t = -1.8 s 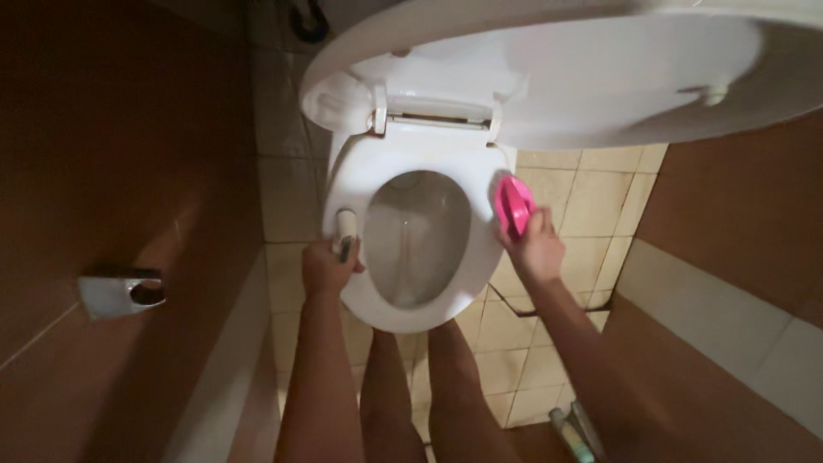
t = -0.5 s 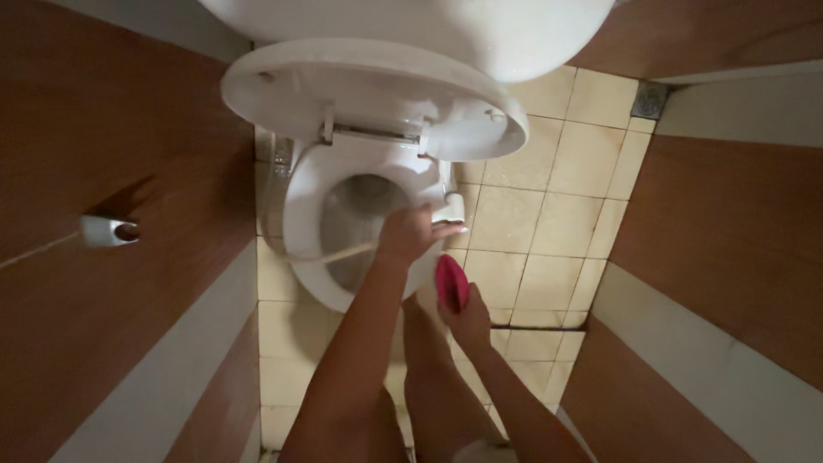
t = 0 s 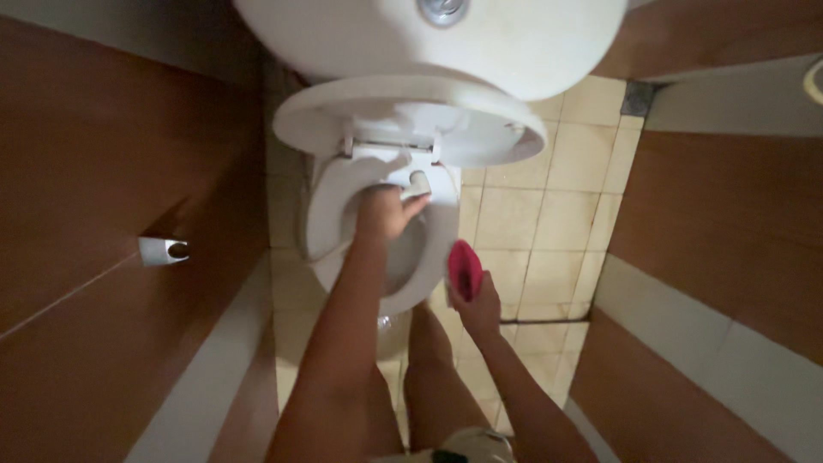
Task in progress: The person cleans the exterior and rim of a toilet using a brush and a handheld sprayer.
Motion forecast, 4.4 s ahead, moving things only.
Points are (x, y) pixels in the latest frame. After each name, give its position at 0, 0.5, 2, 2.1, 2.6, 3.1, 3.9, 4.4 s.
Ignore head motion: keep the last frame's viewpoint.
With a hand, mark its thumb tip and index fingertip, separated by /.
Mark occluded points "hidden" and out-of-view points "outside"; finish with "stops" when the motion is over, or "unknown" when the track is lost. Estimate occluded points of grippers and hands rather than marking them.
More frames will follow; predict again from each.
pink scrub brush: (464, 270) (413, 249) (425, 226) (406, 214) (358, 149) (328, 182) (378, 150) (450, 239)
white handheld sprayer: (415, 185) (360, 144) (356, 153) (347, 175) (304, 186) (301, 185) (339, 274) (335, 218)
left hand: (430, 199)/(407, 192) (373, 156)/(360, 143) (368, 172)/(354, 159) (359, 196)/(345, 180) (317, 189)/(301, 192) (312, 193)/(307, 188) (356, 275)/(343, 266) (340, 227)/(328, 225)
right hand: (449, 285)/(471, 279) (395, 262)/(419, 254) (405, 241)/(440, 221) (390, 232)/(417, 199) (356, 167)/(375, 140) (353, 182)/(358, 158) (386, 174)/(388, 141) (446, 256)/(462, 229)

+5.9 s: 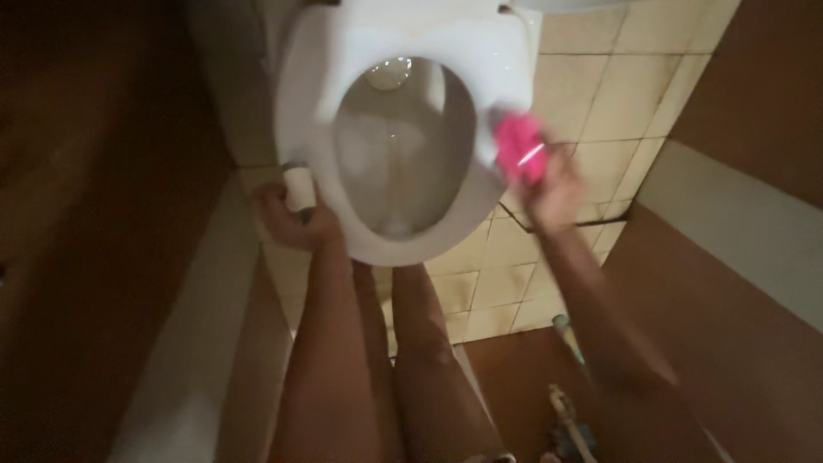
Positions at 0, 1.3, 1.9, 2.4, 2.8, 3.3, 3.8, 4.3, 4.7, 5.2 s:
pink scrub brush: (519, 145) (493, 93) (336, 77) (341, 191) (462, 287) (582, 346) (628, 370) (633, 363) (637, 385) (566, 410)
white handheld sprayer: (300, 189) (305, 195) (312, 203) (286, 232) (393, 336) (485, 383) (530, 349) (496, 284) (453, 276) (482, 302)
left hand: (303, 181)/(286, 183) (307, 201)/(290, 198) (315, 195)/(297, 203) (306, 210)/(297, 212) (406, 353)/(376, 322) (463, 381)/(476, 363) (516, 379)/(499, 351) (500, 317)/(464, 292) (456, 320)/(419, 294) (462, 351)/(439, 303)
right hand: (505, 173)/(527, 148) (468, 117)/(517, 88) (336, 108)/(343, 74) (354, 220)/(354, 172) (462, 311)/(470, 277) (584, 339)/(571, 330) (626, 365)/(620, 357) (627, 362)/(615, 343) (633, 385)/(623, 361) (561, 421)/(560, 375)

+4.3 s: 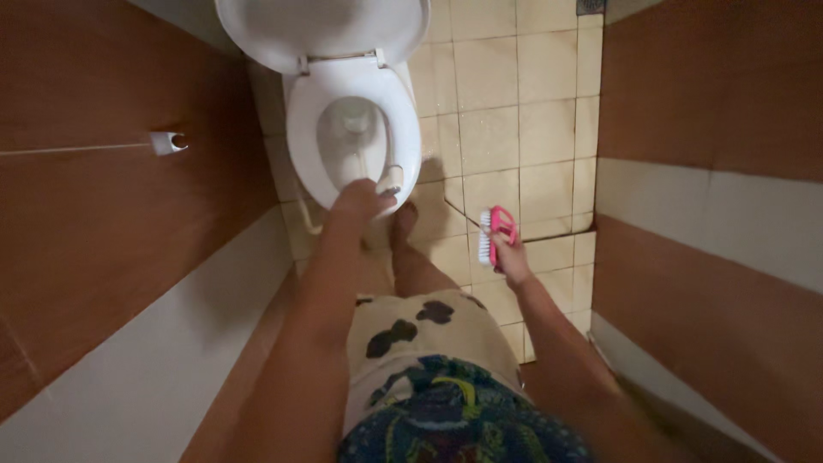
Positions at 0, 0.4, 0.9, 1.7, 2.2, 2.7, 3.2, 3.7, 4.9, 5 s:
pink scrub brush: (498, 237) (482, 231) (406, 213) (389, 218) (415, 240) (461, 253) (468, 254) (469, 242) (389, 146) (395, 151)
white handheld sprayer: (391, 181) (347, 156) (324, 114) (219, 91) (268, 134) (344, 143) (291, 168) (316, 205) (371, 215) (368, 205)
left hand: (393, 200)/(375, 193) (350, 180)/(334, 176) (315, 138)/(311, 126) (227, 119)/(226, 115) (272, 158)/(264, 156) (341, 166)/(335, 161) (292, 188)/(280, 185) (311, 236)/(300, 233) (360, 232)/(356, 219) (358, 222)/(358, 207)
right hand: (487, 230)/(488, 228) (472, 223)/(477, 221) (394, 208)/(406, 199) (376, 212)/(393, 207) (405, 234)/(414, 227) (453, 247)/(460, 240) (457, 245)/(466, 237) (459, 239)/(470, 231) (380, 146)/(384, 151) (384, 150)/(389, 155)

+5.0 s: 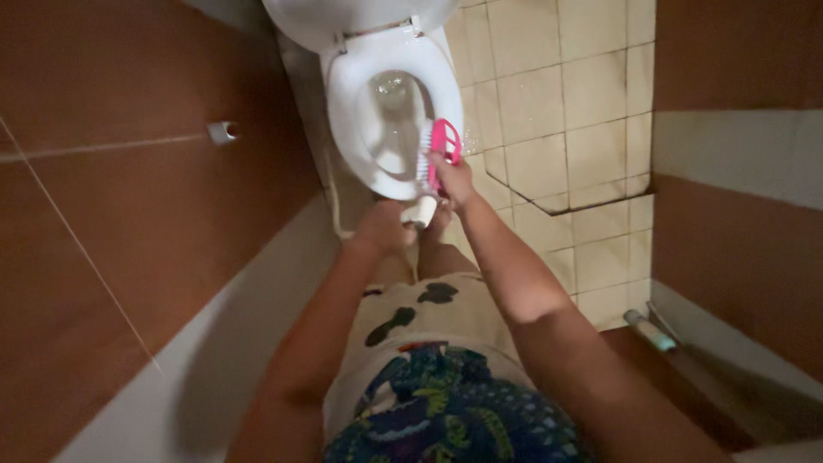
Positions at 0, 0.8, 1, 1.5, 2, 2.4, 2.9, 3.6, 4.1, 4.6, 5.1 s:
pink scrub brush: (438, 152) (478, 159) (480, 160) (470, 156) (463, 156) (459, 155) (450, 157) outside (449, 111) (422, 194) (411, 190)
white handheld sprayer: (420, 212) (412, 192) (401, 208) (343, 156) (324, 132) (334, 129) (320, 115) (296, 171) (279, 184) (322, 191) (341, 198)
white toilet lid: (360, 17) (360, 17) (360, 17) (360, 17) (360, 17) (360, 17) (360, 17) outside (373, 90) (368, 123) (368, 123)
left hand: (413, 232)/(410, 215) (395, 206)/(396, 197) (380, 224)/(379, 217) (350, 179)/(334, 174) (347, 147)/(318, 145) (358, 150)/(327, 153) (343, 132)/(322, 126) (315, 185)/(296, 174) (299, 187)/(289, 177) (336, 203)/(321, 187) (348, 214)/(334, 212)
right hand: (428, 153)/(432, 156) (468, 156)/(472, 158) (471, 156)/(475, 158) (461, 157)/(468, 154) (457, 161)/(463, 150) (451, 162)/(459, 149) (441, 167)/(449, 151) outside (438, 120)/(429, 100) (415, 197)/(420, 194) (409, 193)/(410, 195)

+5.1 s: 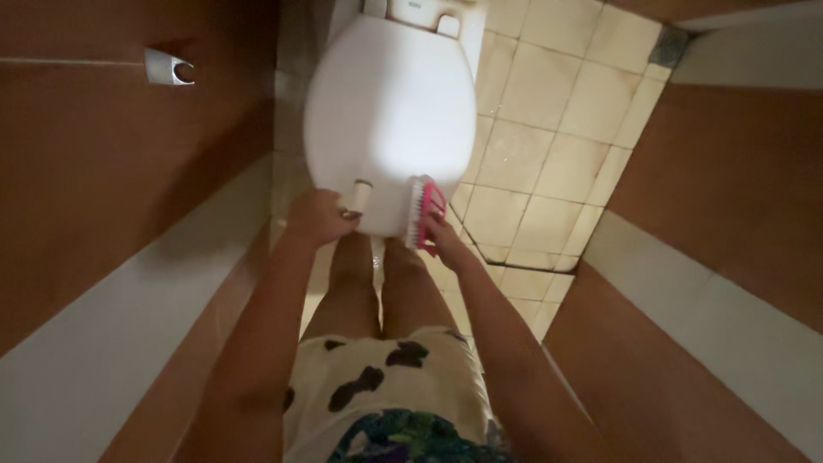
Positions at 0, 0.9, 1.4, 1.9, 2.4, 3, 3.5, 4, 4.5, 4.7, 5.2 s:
pink scrub brush: (424, 213) (460, 255) (434, 270) (435, 284) (439, 277) (383, 162) (380, 28) (327, 114) (320, 17) (291, 72) (301, 41)
white handheld sprayer: (358, 198) (352, 200) (344, 222) (365, 247) (370, 227) (348, 174) (343, 165) (331, 160) stops
left hand: (360, 220)/(342, 209) (353, 220)/(332, 214) (332, 241)/(320, 227) (343, 256)/(339, 237) (354, 236)/(347, 221) (359, 179)/(346, 159) (344, 176)/(335, 164) (321, 152)/(303, 146) (325, 157)/(309, 152) (327, 155)/(313, 151) (331, 163)/(318, 155)
right hand: (422, 217)/(419, 216) (454, 256)/(452, 252) (427, 272)/(426, 265) (429, 284)/(431, 279) (430, 279)/(437, 272) (383, 181)/(395, 151) (367, 59)/(381, 42) (358, 46)/(363, 32) (337, 62)/(330, 33) (321, 65)/(320, 43) (322, 52)/(321, 26)

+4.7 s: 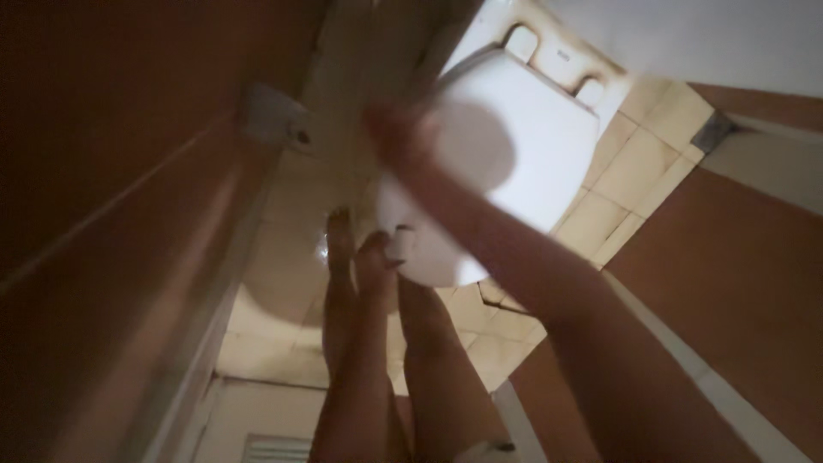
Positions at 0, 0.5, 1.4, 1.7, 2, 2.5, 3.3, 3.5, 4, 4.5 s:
pink scrub brush: (382, 125) (403, 81) (515, 71) (502, 63) (513, 59) (569, 77) (566, 75) (584, 96) (613, 158) (616, 137)
white handheld sprayer: (403, 244) (401, 247) (441, 193) (444, 191) (444, 188) stops
left hand: (396, 243)/(371, 224) (400, 254)/(379, 234) (438, 203)/(423, 184) (434, 199)/(424, 184) (439, 199)/(426, 177) (437, 193)/(423, 176) (447, 196)/(424, 169) (447, 188)/(426, 169) stops
right hand: (428, 127)/(437, 97) (428, 103)/(439, 68) (484, 68)/(482, 47) (493, 72)/(501, 53) (506, 73)/(523, 58) (556, 91)/(562, 75) (562, 93)/(564, 74) (592, 112)/(607, 95) (606, 147)/(622, 150) (602, 143)/(623, 140)

